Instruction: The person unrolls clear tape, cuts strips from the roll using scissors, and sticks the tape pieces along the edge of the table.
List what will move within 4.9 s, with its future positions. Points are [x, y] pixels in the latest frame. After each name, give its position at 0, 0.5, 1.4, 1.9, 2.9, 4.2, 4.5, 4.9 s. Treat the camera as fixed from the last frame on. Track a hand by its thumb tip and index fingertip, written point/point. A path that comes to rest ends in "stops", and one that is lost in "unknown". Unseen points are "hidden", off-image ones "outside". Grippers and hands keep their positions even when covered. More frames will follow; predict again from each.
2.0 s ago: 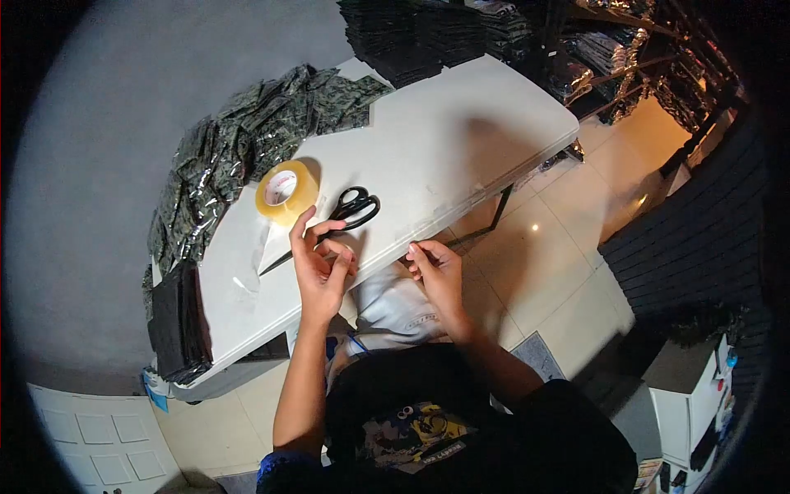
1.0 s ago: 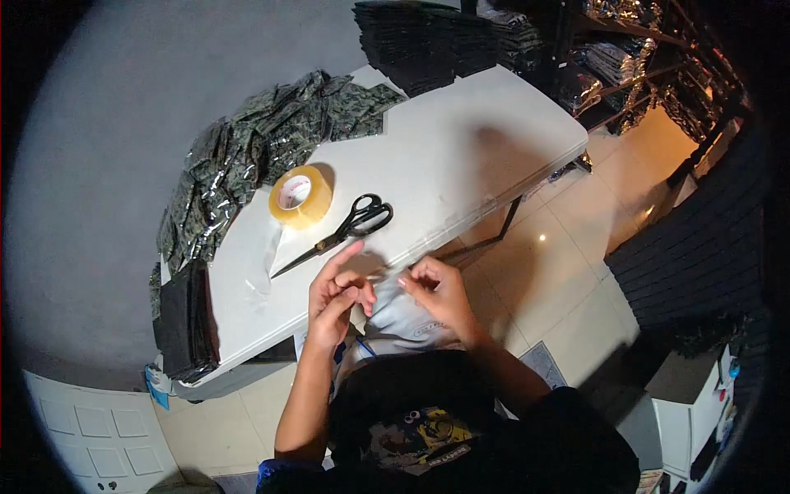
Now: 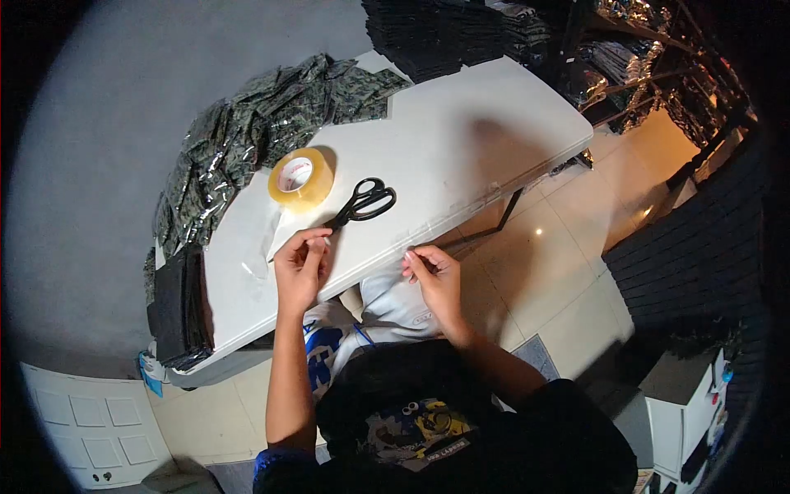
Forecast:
roll of clear tape: [300, 179] [300, 179] [300, 179] [300, 179] [300, 179] [313, 162] stops
left hand: [320, 236]/[329, 233] [320, 242]/[327, 233] [321, 241]/[328, 236] [321, 247]/[327, 237] [210, 284]/[214, 278] [209, 300]/[209, 296] [213, 293]/[213, 293] [216, 294]/[218, 294]
right hand: [408, 256]/[406, 255] [408, 252]/[405, 252] [406, 252]/[405, 253] [402, 255]/[417, 266] [239, 283]/[242, 274] [297, 191]/[293, 170] [306, 189]/[293, 167] [320, 182]/[301, 169]

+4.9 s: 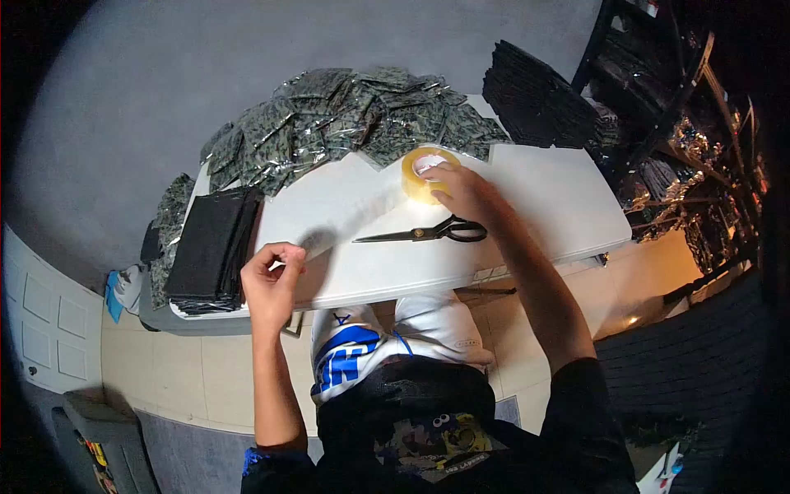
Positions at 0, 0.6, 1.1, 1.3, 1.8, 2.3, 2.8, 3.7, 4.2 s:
black scissors: [427, 233] [427, 233] [427, 233] [427, 233] [418, 235] [389, 280] [339, 323] [324, 300] [323, 301]
left hand: [300, 249]/[298, 251] [302, 280]/[299, 279] [276, 261]/[276, 264] [270, 260]/[271, 262] [261, 253]/[266, 253] [262, 252]/[265, 255] [262, 250]/[265, 253] [268, 261]/[272, 262] [269, 262]/[272, 263]
right hand: [436, 192]/[425, 173] [413, 190]/[412, 173] [460, 232]/[455, 216] [460, 231]/[452, 216] [460, 238]/[451, 219] [388, 324]/[380, 323] [351, 353]/[347, 354] [330, 328]/[331, 336] [327, 330]/[331, 339]

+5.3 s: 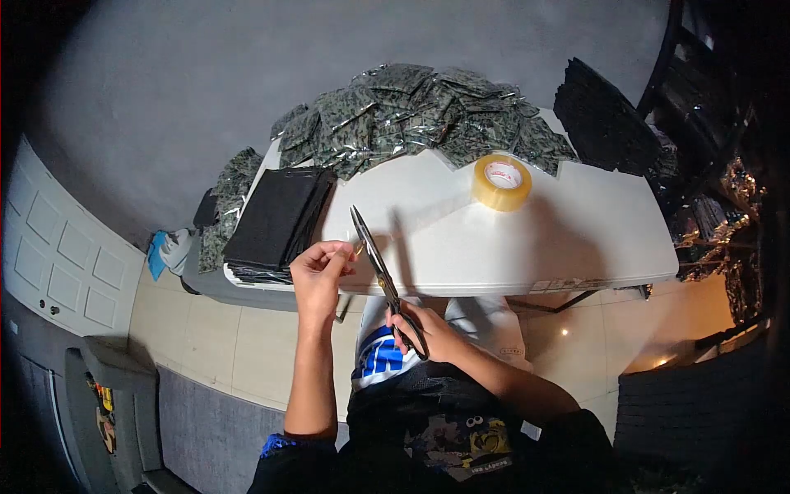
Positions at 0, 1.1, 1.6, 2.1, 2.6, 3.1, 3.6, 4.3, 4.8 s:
black scissors: [389, 289] [392, 289] [387, 305] [432, 309] [411, 289] [405, 279] stops
piece of clear tape: [354, 249] [347, 215] [351, 211] [337, 196] [340, 197] [341, 200] [341, 203] [343, 208] [325, 197]
piece of clear tape: hidden hidden hidden hidden hidden hidden hidden [374, 234] [353, 206]
left hand: [346, 245]/[349, 246] [329, 242]/[347, 218] [333, 235]/[351, 215] [336, 226]/[335, 204] [339, 227]/[337, 204] [341, 231]/[338, 206] [341, 234]/[339, 208] [343, 237]/[342, 214] [331, 235]/[324, 205]
right hand: [391, 317]/[388, 324] [395, 315]/[393, 323] [396, 335]/[388, 338] [444, 338]/[433, 346] [415, 312]/[408, 321] [411, 303]/[405, 316] [408, 307]/[407, 317] stops

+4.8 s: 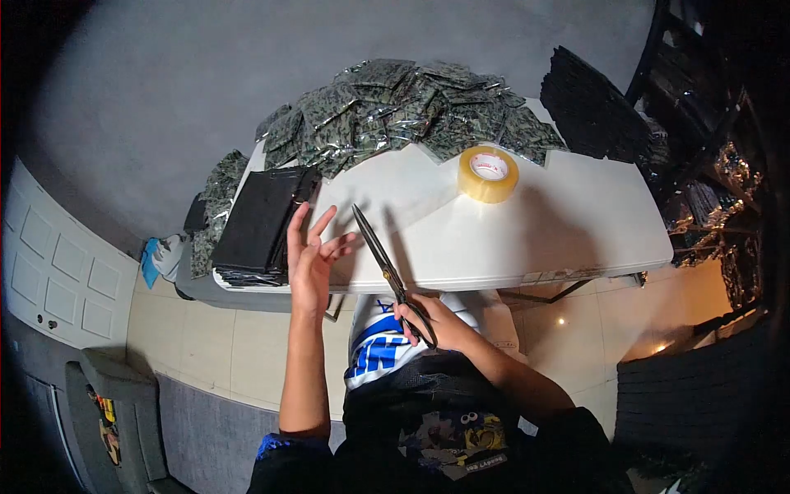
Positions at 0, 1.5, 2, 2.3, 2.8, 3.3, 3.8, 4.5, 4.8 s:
black scissors: [393, 278] [458, 285] [446, 293] [441, 306] [409, 291] [406, 284] [404, 282] [410, 231] [438, 172]
piece of clear tape: [306, 198] [340, 187] [327, 173] [311, 171] [311, 176] [309, 177] [308, 178] [220, 192] [285, 176]
piece of clear tape: [334, 205] [358, 199] [362, 199] [349, 200] [345, 201] [344, 202] [342, 204] [269, 188] [336, 179]
piece of clear tape: hidden hidden hidden hidden hidden hidden [368, 245] [315, 246] [377, 243]
left hand: [313, 236]/[306, 205] [375, 242]/[341, 193] [365, 240]/[328, 182] [355, 239]/[311, 178] [357, 241]/[309, 183] [358, 241]/[308, 184] [357, 242]/[307, 186] [303, 236]/[223, 193] [363, 238]/[286, 177]
right hand: [397, 309]/[394, 314] [463, 316]/[456, 320] [452, 324]/[447, 328] [450, 338]/[446, 338] [416, 317]/[413, 322] [412, 311]/[412, 319] [411, 311]/[414, 320] [443, 259]/[444, 248] [467, 184]/[468, 168]

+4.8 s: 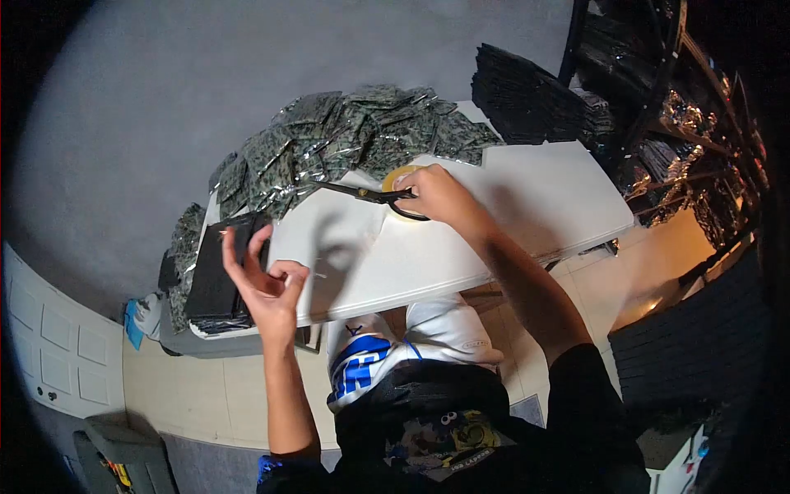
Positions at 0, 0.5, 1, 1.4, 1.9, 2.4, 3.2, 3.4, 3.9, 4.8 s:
black scissors: [373, 195] [402, 185] stops
piece of clear tape: [227, 228] [300, 204] [376, 209] [394, 214] [367, 206] [372, 209] [395, 245] [384, 242] [360, 232] [400, 259]
piece of clear tape: [272, 224] [346, 209] [415, 223] [414, 222] [406, 229] [406, 231] [434, 282] [418, 284] [443, 294] [443, 291]
piece of clear tape: [317, 274] [382, 266] [437, 285] [444, 284] [471, 281] [469, 280] hidden hidden hidden hidden
left hand: [304, 272]/[229, 229] [371, 263]/[300, 206] [429, 280]/[376, 212] [428, 270]/[395, 217] [404, 261]/[368, 212] [401, 264]/[369, 212] [415, 304]/[388, 244] [411, 304]/[376, 243] [381, 274]/[357, 234] [394, 293]/[390, 256]
right hand: [400, 201]/[399, 186] [435, 189]/[434, 177] [441, 288]/[440, 273] [452, 285]/[450, 281] [469, 289]/[467, 289] [467, 287]/[463, 288] [436, 293]/[437, 285] [418, 285]/[417, 282] [440, 302]/[441, 302] [442, 295]/[456, 314]

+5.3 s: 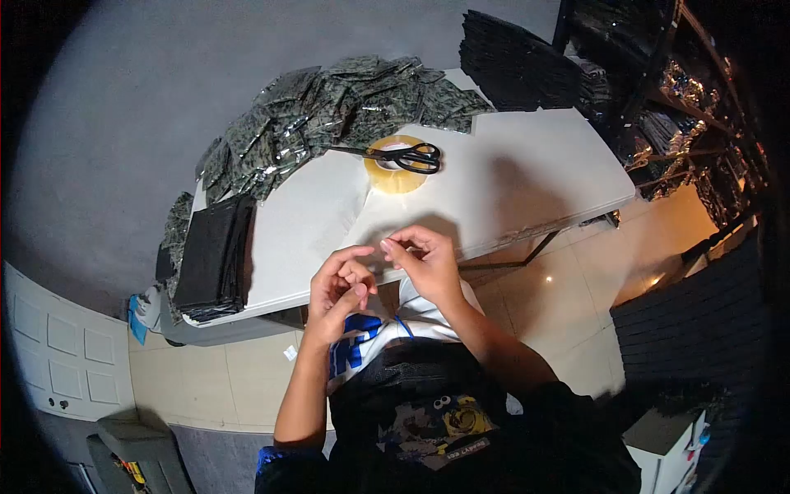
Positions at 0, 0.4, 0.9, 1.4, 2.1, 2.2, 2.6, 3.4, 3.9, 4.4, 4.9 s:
piece of clear tape: [379, 247] [416, 262] [411, 267] [412, 267] hidden hidden hidden hidden hidden hidden hidden
left hand: [367, 285]/[369, 249] [352, 264]/[354, 248] [400, 265]/[399, 260] [402, 264]/[400, 259] [270, 225]/[279, 248] [272, 225]/[284, 239] [309, 244]/[303, 231] [295, 240]/[294, 241] [306, 256]/[304, 258] [306, 267]/[304, 270] [293, 251]/[294, 252]
right hand: [386, 245]/[387, 242] [416, 273]/[415, 273] [416, 276]/[414, 276] [415, 276]/[426, 288] [343, 249]/[332, 229] [331, 243]/[318, 228] [316, 235]/[317, 229] [413, 165]/[413, 151] [414, 163]/[408, 148] [409, 168]/[405, 153] [415, 161]/[418, 152]

